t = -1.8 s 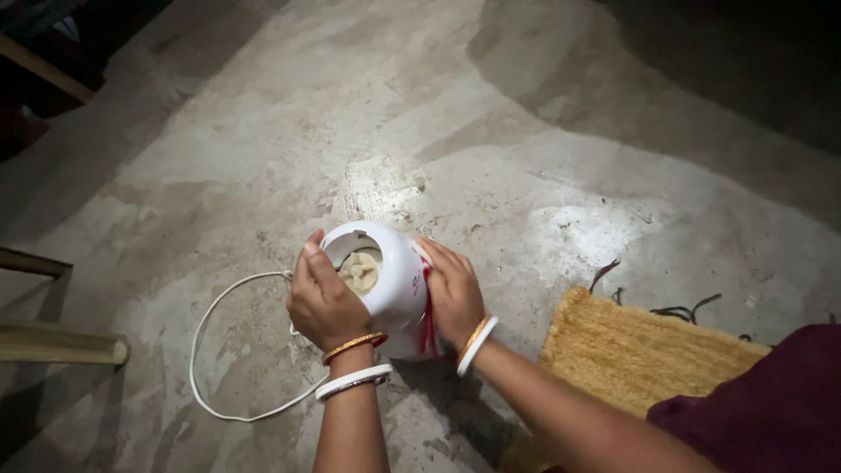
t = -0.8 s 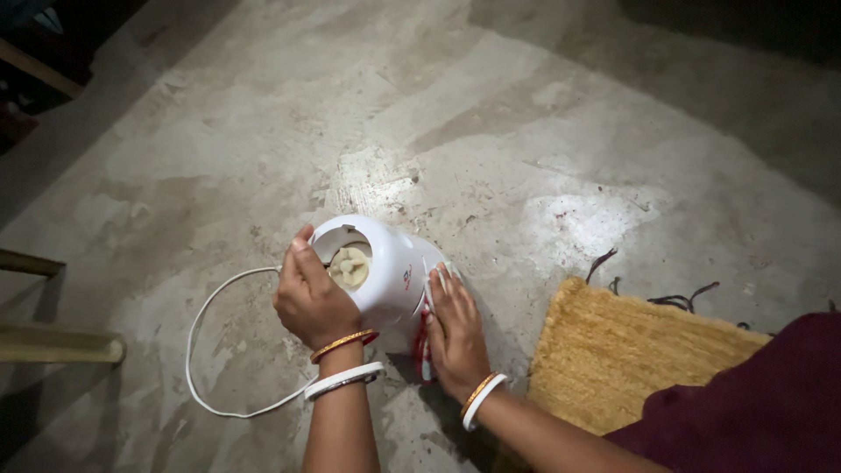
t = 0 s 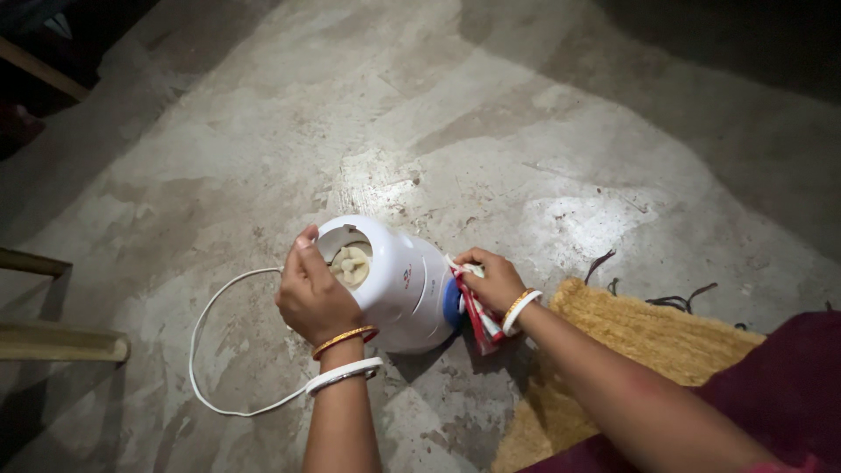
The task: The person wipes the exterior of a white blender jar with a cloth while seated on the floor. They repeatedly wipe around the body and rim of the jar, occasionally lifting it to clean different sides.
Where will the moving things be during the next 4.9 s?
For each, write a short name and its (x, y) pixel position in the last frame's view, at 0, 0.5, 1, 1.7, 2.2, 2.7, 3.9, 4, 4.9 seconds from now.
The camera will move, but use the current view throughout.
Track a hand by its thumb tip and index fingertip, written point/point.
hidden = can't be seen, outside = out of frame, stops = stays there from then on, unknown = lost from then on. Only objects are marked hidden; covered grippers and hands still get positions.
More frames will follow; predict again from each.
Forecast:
red and white cloth: (476, 311) (482, 310) (479, 309) (458, 308) (449, 274) (450, 301) (441, 396) (439, 393) (447, 373)
right hand: (462, 274)/(458, 266) (471, 276)/(463, 270) (467, 278)/(455, 272) (463, 300)/(450, 292) (456, 272)/(448, 262) (456, 301)/(447, 294) (449, 362)/(455, 326) (451, 358)/(455, 324) (461, 342)/(461, 318)

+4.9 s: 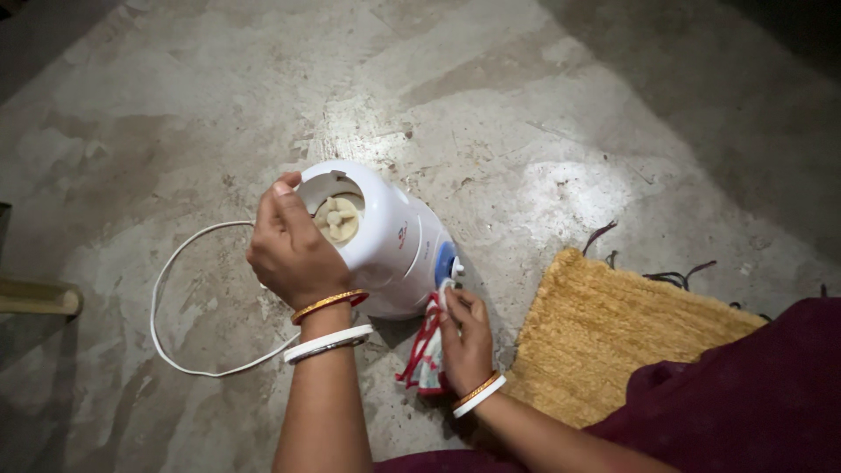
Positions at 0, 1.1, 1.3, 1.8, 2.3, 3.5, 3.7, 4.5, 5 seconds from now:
white blender base: (376, 239) (365, 226) (361, 227) (361, 229) (360, 215) stops
red and white cloth: (427, 346) (476, 265) (465, 263) (477, 276) (466, 288) (465, 286) (462, 288) (457, 288) (466, 285)
left hand: (279, 185)/(293, 174) (372, 258)/(272, 255) (408, 257)/(296, 254) (411, 254)/(299, 255) (394, 250)/(295, 209) (401, 250)/(284, 220) stops
right hand: (444, 314)/(445, 290) (481, 244)/(461, 233) (468, 242)/(448, 235) (466, 237)/(456, 231) (468, 260)/(453, 249) (466, 250)/(458, 237) (462, 254)/(452, 239) (456, 259)/(447, 244) (462, 246)/(455, 233)

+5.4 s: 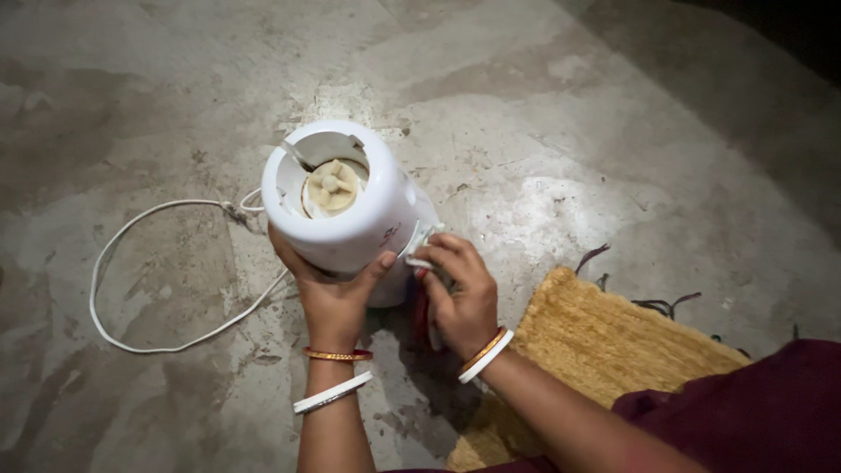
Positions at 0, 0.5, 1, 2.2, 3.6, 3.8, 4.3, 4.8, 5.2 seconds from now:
red and white cloth: (424, 289) (427, 252) (431, 256) (443, 313) (450, 314) (448, 310) (452, 308) (485, 308) (402, 330)
right hand: (425, 273)/(422, 250) (436, 208)/(428, 186) (443, 216)/(432, 193) (448, 274)/(445, 255) (453, 279)/(443, 262) (455, 279)/(442, 263) (450, 271)/(439, 256) (417, 313)/(394, 300) (417, 298)/(415, 268)

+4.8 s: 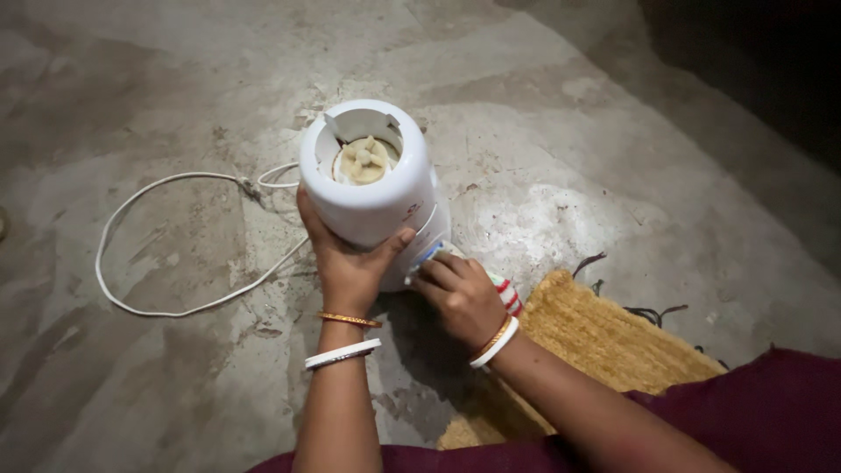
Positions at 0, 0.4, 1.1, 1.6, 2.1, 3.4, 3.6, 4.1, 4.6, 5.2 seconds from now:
white blender base: (376, 193) (374, 188) (375, 186) (379, 184) (377, 182) (380, 186) (379, 192) (395, 190) (399, 197) (412, 212)
red and white cloth: (499, 292) (418, 307) (400, 316) (402, 309) (401, 318) (450, 300) (457, 302) (440, 272) (445, 286) (433, 309)
left hand: (414, 233)/(300, 179) (419, 233)/(301, 177) (421, 231)/(300, 177) (425, 231)/(305, 176) (423, 231)/(303, 173) (418, 236)/(300, 178) (417, 237)/(300, 179) (443, 211)/(307, 135) (425, 177)/(354, 95) (419, 202)/(386, 127)
right hand: (433, 292)/(413, 278) (435, 278)/(435, 249) (404, 306)/(416, 276) (405, 302)/(422, 274) (407, 300)/(419, 275) (467, 269)/(456, 243) (465, 266)/(458, 245) (456, 258)/(450, 215) (459, 256)/(452, 225) (448, 286)/(453, 254)

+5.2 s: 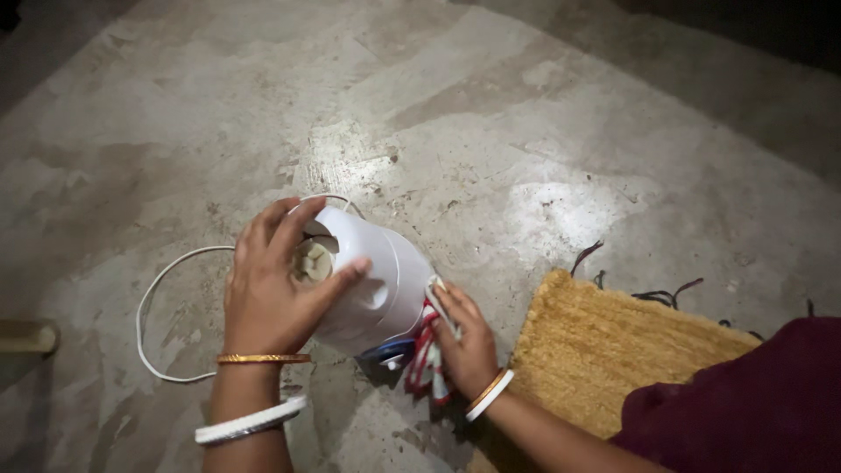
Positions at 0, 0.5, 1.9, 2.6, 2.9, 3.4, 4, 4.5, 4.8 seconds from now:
red and white cloth: (427, 348) (428, 307) (414, 342) (411, 352) (427, 301) (425, 301) (402, 292) (420, 303) (407, 330)
left hand: (365, 269)/(319, 203) (309, 232)/(286, 207) (305, 231)/(287, 205) (297, 228)/(283, 203) (305, 229)/(289, 203) (302, 231)/(289, 203) (298, 228)/(285, 202) stops
right hand: (437, 322)/(437, 288) (431, 268)/(421, 247) (427, 302)/(428, 270) (426, 320)/(431, 284) (420, 252)/(403, 239) (423, 264)/(407, 241) (398, 256)/(382, 228) (417, 255)/(404, 237) (412, 297)/(409, 258)

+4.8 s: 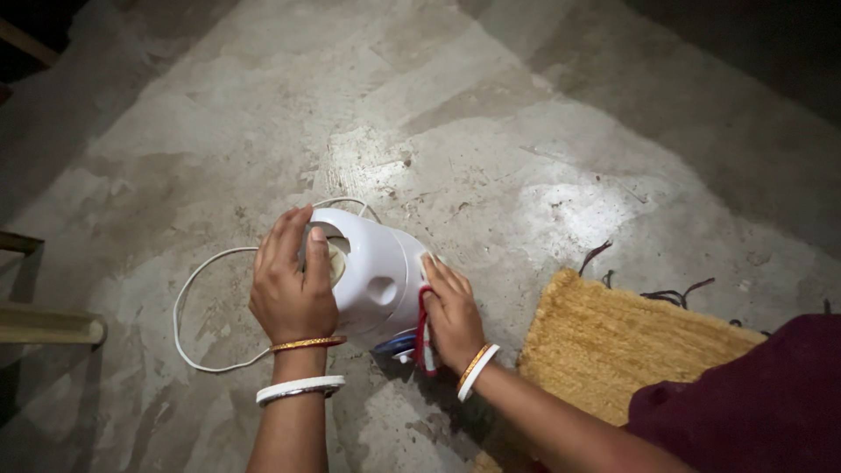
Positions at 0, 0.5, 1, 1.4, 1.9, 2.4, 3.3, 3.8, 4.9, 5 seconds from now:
red and white cloth: (424, 326) (434, 294) (410, 320) (435, 319) (414, 338) (428, 349) (421, 360) (443, 307) (434, 348) (430, 339)
right hand: (429, 294)/(426, 257) (428, 248)/(414, 228) (413, 293)/(411, 252) (441, 277)/(436, 250) (423, 302)/(427, 262) (444, 311)/(449, 283) (438, 327)/(446, 295) (446, 264)/(437, 244) (445, 305)/(448, 275) (437, 295)/(439, 262)

